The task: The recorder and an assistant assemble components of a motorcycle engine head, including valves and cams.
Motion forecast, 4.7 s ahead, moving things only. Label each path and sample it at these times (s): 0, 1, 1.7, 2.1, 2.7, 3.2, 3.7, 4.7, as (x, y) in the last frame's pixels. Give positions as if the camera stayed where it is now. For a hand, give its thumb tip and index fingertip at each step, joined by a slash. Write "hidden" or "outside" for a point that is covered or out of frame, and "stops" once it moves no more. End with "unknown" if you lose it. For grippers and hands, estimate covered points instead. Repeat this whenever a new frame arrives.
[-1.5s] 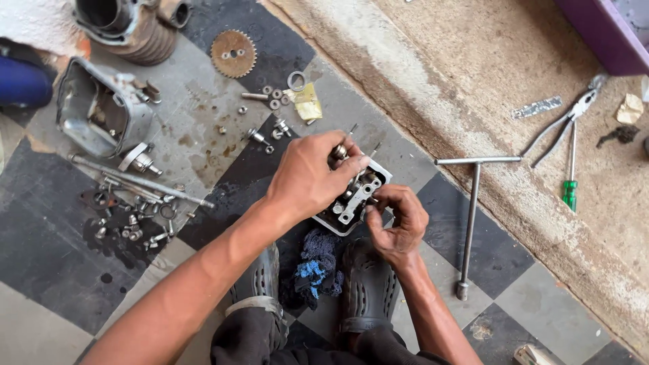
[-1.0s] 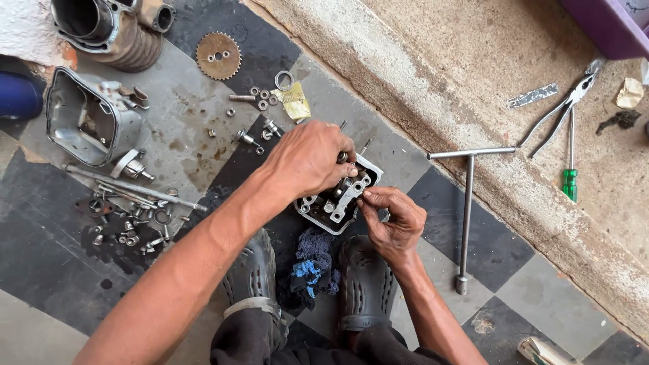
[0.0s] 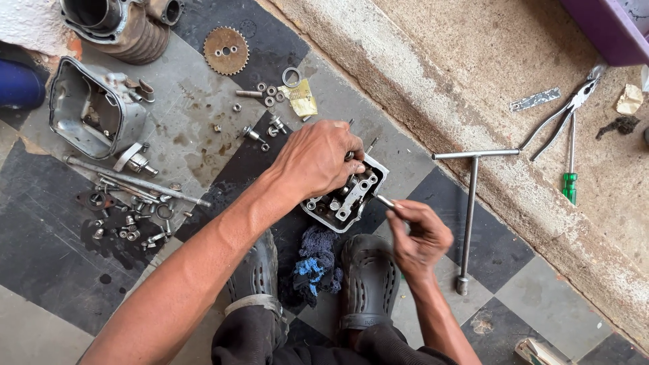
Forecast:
steel rocker arm: (351, 179) (343, 183) (326, 240) (328, 232) (333, 233) (317, 220) stops
steel rocker arm: (350, 155) (303, 159) (368, 275) (360, 241) (360, 244) (349, 237) (351, 234) (358, 239)
short steel rocker shaft: (384, 202) (401, 204) (396, 205) (396, 205) (396, 205) (396, 205) hidden hidden
left hand: (362, 169)/(357, 159) (340, 156)/(346, 152) (320, 254)/(326, 229) (321, 249)/(310, 228) (318, 249)/(315, 235) (315, 233)/(306, 231) (310, 228)/(299, 232) (313, 233)/(300, 230)
right hand: (392, 210)/(394, 211) (406, 212)/(413, 206) (354, 251)/(357, 235) (333, 240)/(336, 215) (334, 245)/(347, 227) (323, 225)/(321, 214) (324, 220)/(329, 206) (353, 216)/(353, 205)

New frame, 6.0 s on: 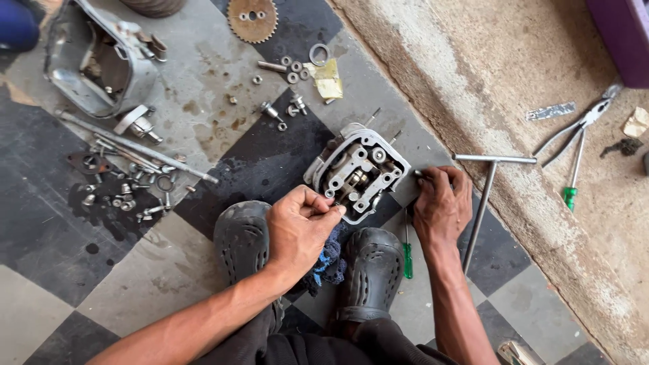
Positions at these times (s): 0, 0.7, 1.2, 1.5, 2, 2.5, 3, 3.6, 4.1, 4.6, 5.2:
steel rocker arm: (342, 196) (343, 194) (343, 196) (339, 194) (339, 194) (335, 193) (335, 191) (334, 188) (334, 188) (336, 189) (336, 184)
short steel rocker shaft: (420, 173) (376, 201) (372, 207) (367, 207) (365, 207) hidden hidden hidden hidden hidden hidden
left hand: (340, 209)/(326, 211) (341, 207)/(326, 209) (340, 207)/(326, 211) (337, 206)/(323, 210) (334, 207)/(321, 210) (331, 205)/(318, 209) (330, 203)/(319, 206) (330, 199)/(317, 193) (330, 203)/(313, 193) (330, 203)/(315, 192) (331, 198)/(316, 181)
right hand: (425, 179)/(425, 173) (372, 219)/(374, 206) (374, 214)/(378, 209) (369, 212)/(373, 208) (367, 213)/(368, 211) (356, 208)/(377, 200) (352, 219)/(372, 178) (347, 219)/(366, 180) (352, 216)/(364, 179) (357, 215)/(368, 179) (358, 204)/(369, 178)

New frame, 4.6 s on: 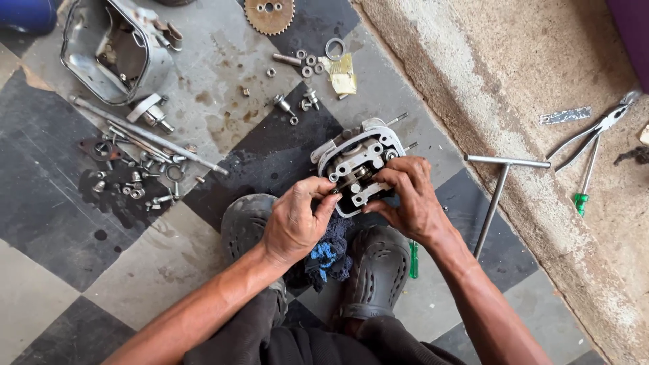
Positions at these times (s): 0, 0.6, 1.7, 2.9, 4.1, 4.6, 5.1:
steel rocker arm: (443, 210) (443, 210) (443, 210) (395, 201) (373, 164) (366, 169) (366, 169)
short steel rocker shaft: (287, 60) (287, 60) (287, 60) (287, 60) (287, 60) (354, 156) (410, 235)
left hand: (338, 196)/(323, 184) (338, 191)/(325, 173) (363, 221)/(350, 145) (365, 214)/(350, 140) (311, 132)/(297, 110) (281, 47)/(272, 47) (402, 235)/(397, 227)
right hand: (363, 210)/(378, 173) (366, 199)/(379, 173) (458, 226)/(470, 218) (397, 208)/(407, 197) (393, 170)/(382, 168) (464, 200)/(468, 194) (386, 242)/(396, 228)

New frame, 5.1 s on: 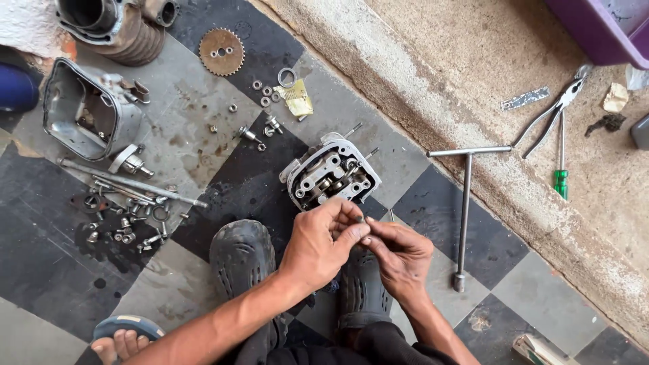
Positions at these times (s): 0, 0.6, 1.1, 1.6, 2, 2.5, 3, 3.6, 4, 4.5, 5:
aluminium cylinder head: (331, 176) (338, 188) (339, 188) (340, 187) (341, 187) (339, 188) (345, 186) (349, 190) (353, 189) (257, 311) outside
steel rocker arm: (343, 173) (349, 174) (349, 178) (351, 180) (351, 181) (349, 183) (356, 181) (362, 182) hidden hidden hidden
short steel rocker shaft: (363, 223) (366, 205) (368, 204) (368, 200) (366, 199) (362, 200) (368, 193) hidden hidden hidden hidden
left hand: (365, 225)/(361, 219) (357, 156)/(356, 142) (363, 167)/(361, 150) (362, 170)/(363, 162) (361, 173)/(363, 165) (358, 175)/(361, 164) (359, 173)/(360, 161) (360, 172)/(359, 160) (379, 187)/(340, 132) (112, 351)/(61, 315) unknown
right hand: (364, 237)/(369, 221) (368, 215)/(367, 204) (364, 216)/(364, 205) (362, 207)/(363, 199) (362, 207)/(366, 201) (360, 208)/(361, 206) (371, 200)/(367, 201) (373, 197)/(372, 203) (393, 200)/(393, 195) outside outside

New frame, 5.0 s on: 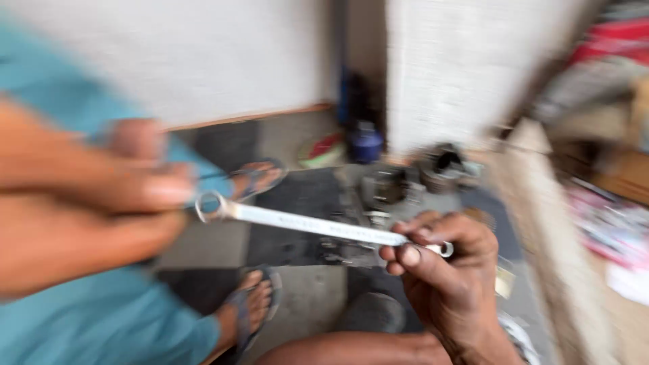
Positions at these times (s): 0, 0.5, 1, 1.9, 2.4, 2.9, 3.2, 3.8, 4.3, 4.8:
aluminium cylinder head: (515, 340) (499, 315) (517, 301) (494, 296) (485, 293) (479, 295) (478, 298) (480, 312) (479, 309) (500, 305)
silver ring spanner: (322, 227) (533, 275) outside (500, 357) (486, 350) (487, 363) outside outside (514, 299) outside
right hand: (400, 262)/(405, 239) (615, 331)/(568, 299) outside outside/(507, 360) outside/(489, 357) outside outside outside (537, 310)/(504, 290) outside

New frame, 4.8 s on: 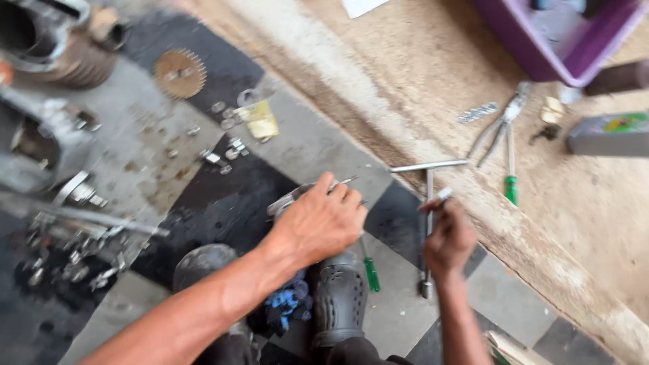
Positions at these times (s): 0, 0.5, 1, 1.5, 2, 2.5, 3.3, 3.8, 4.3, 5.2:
aluminium cylinder head: (309, 215) (313, 207) (330, 217) (312, 211) (306, 215) (304, 218) (303, 214) (302, 200) (301, 194) (297, 176)
silver ring spanner: (438, 208) (403, 234) (420, 216) (369, 229) (345, 218) (341, 227) (348, 207) (410, 197) (408, 204) (359, 213)
left hand: (346, 219)/(341, 218) (350, 215)/(338, 206) (334, 258)/(324, 177) (294, 226)/(331, 177) (314, 250)/(319, 205) (312, 255)/(324, 196) (308, 249)/(314, 196) (297, 218)/(336, 198) (325, 241)/(313, 152) (335, 204)/(298, 153)
right hand: (443, 206)/(436, 206) (406, 242)/(407, 235) (427, 220)/(414, 218) (353, 236)/(358, 235) (343, 222)/(351, 219) (345, 225)/(343, 220) (342, 222)/(367, 208) (382, 213)/(409, 198) (403, 222)/(406, 194) (362, 229)/(359, 222)

